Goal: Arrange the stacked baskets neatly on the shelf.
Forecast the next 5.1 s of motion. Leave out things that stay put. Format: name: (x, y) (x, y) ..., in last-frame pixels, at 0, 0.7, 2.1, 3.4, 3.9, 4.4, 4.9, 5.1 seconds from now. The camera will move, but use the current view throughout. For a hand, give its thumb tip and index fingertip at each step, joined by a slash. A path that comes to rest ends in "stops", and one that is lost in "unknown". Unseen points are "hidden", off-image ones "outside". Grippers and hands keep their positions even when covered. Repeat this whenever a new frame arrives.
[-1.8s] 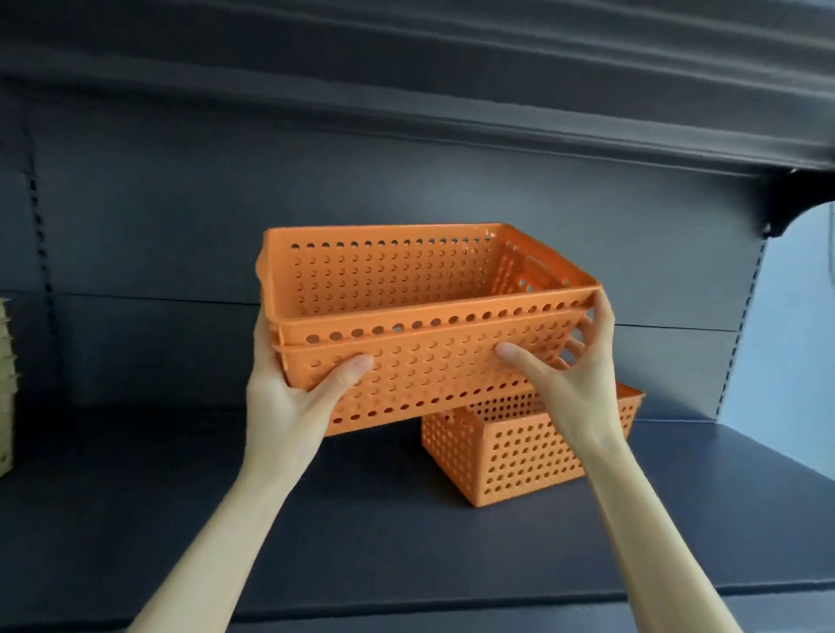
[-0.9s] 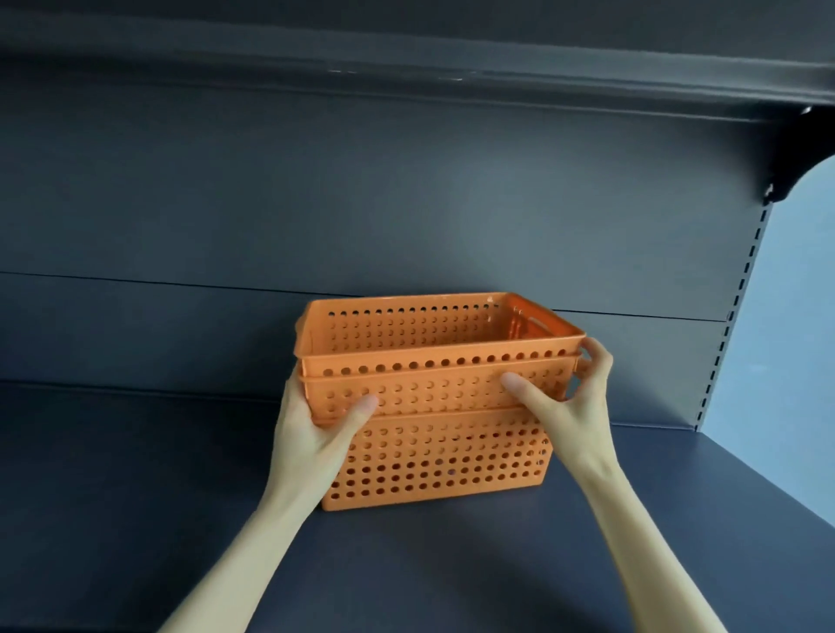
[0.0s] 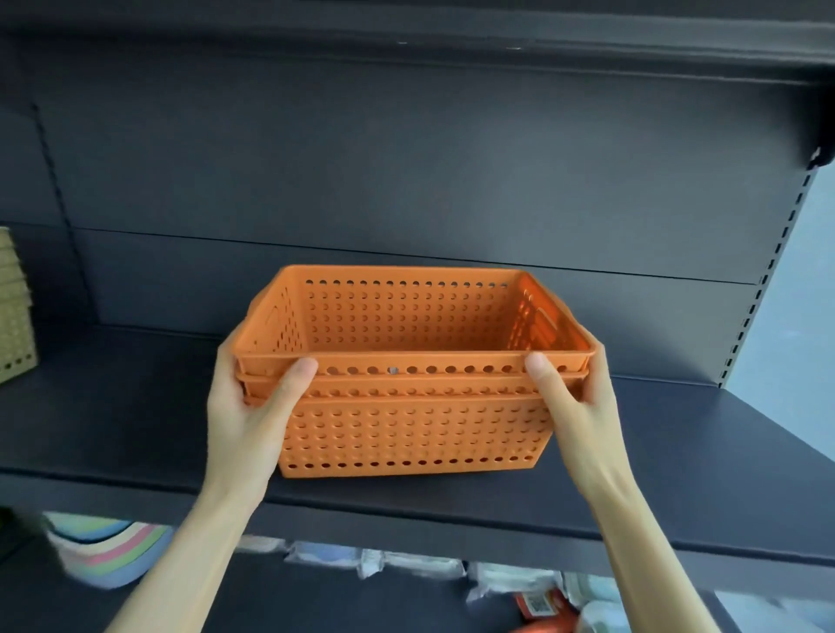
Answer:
stack of orange perforated baskets: (414, 359) outside outside outside outside stops
orange perforated basket: (414, 435) outside outside hidden hidden hidden hidden hidden
left hand: (320, 361)/(277, 320) outside outside outside outside outside outside outside
right hand: (529, 364)/(550, 315) outside outside outside outside outside outside outside

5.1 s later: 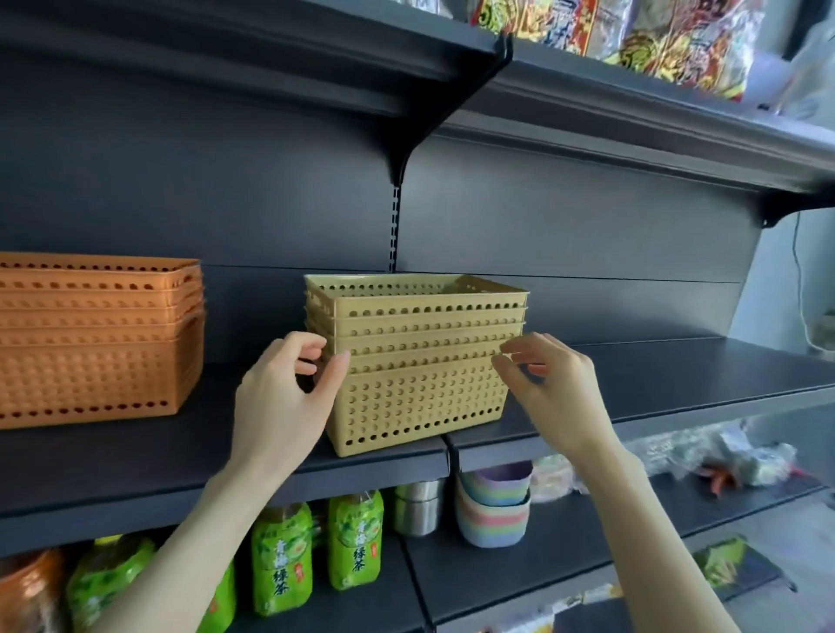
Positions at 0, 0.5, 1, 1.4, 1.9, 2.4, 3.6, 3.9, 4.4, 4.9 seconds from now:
stack of olive green perforated baskets: (415, 359) (409, 362) (401, 358) (427, 360) (590, 344) (768, 347) (767, 317) (762, 316) (751, 313) (755, 313)
left hand: (346, 351)/(332, 343) (399, 340)/(332, 316) (407, 358)/(343, 322) (430, 368)/(374, 326) (612, 352)/(553, 305) (793, 347)/(740, 304) (782, 318)/(756, 302) (780, 315)/(759, 301) (761, 316)/(746, 304) (766, 315)/(743, 305)
right hand: (497, 357)/(497, 353) (506, 323)/(524, 295) (488, 346)/(516, 298) (519, 349)/(553, 300) (699, 348)/(750, 297) outside (823, 314)/outside (811, 313)/(827, 290) (791, 311)/(808, 290) (791, 312)/(801, 289)

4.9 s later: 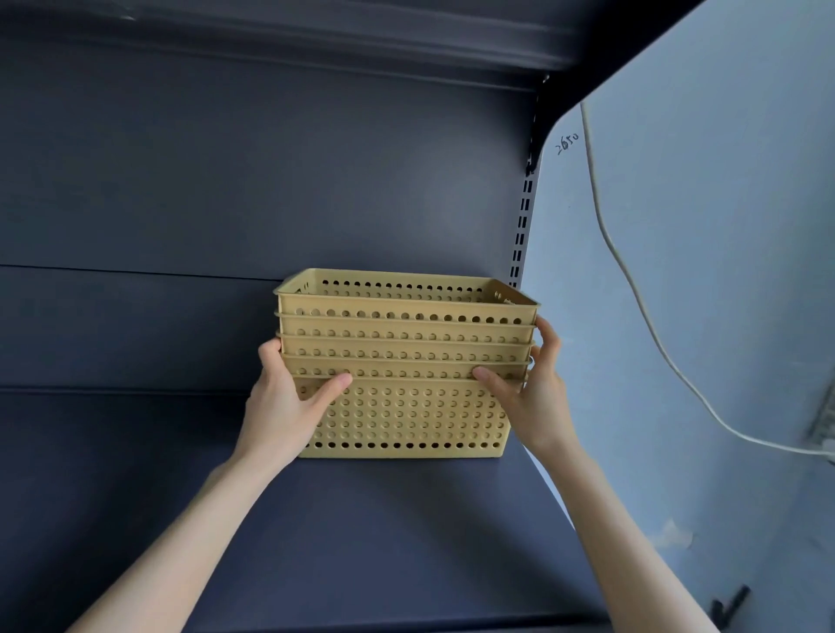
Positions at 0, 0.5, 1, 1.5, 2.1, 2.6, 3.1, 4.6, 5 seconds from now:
left hand: (350, 375)/(299, 345) (215, 363)/(207, 332) unknown
right hand: (477, 371)/(526, 316) (406, 368)/(423, 334) outside unknown

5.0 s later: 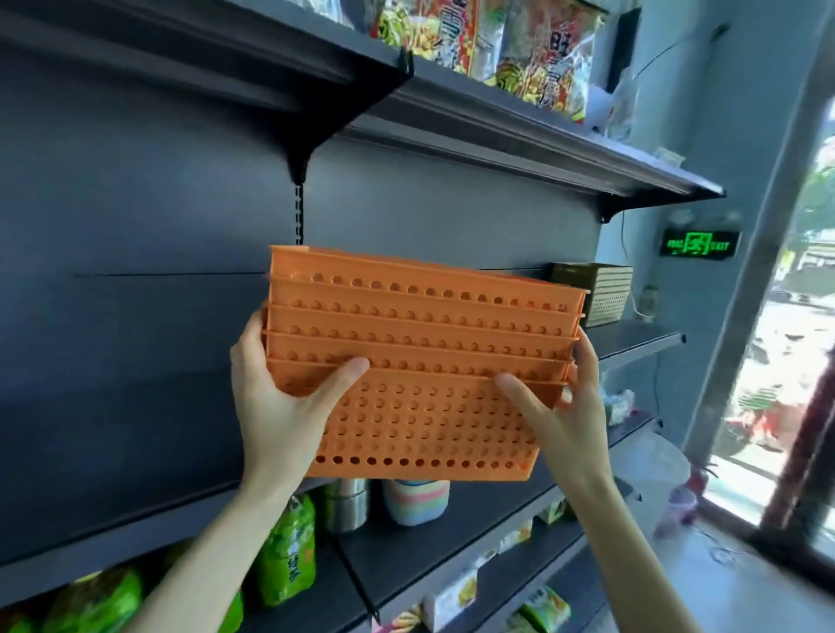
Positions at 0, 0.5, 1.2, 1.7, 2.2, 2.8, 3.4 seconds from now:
stack of orange perforated baskets: (420, 365) (578, 324) (606, 300) (577, 294) (573, 294) (586, 290) (568, 291)
left hand: (368, 361)/(279, 297) (558, 317)/(507, 283) (595, 299)/(561, 281) (567, 294)/(542, 282) (564, 297)/(544, 285) (587, 286)/(580, 280) (581, 268)/(570, 268)
right hand: (500, 376)/(558, 315) (634, 331)/(669, 296) (642, 298)/(656, 279) (604, 289)/(612, 272) (590, 295)/(590, 279) (609, 276)/(606, 272) (601, 270)/(594, 267)

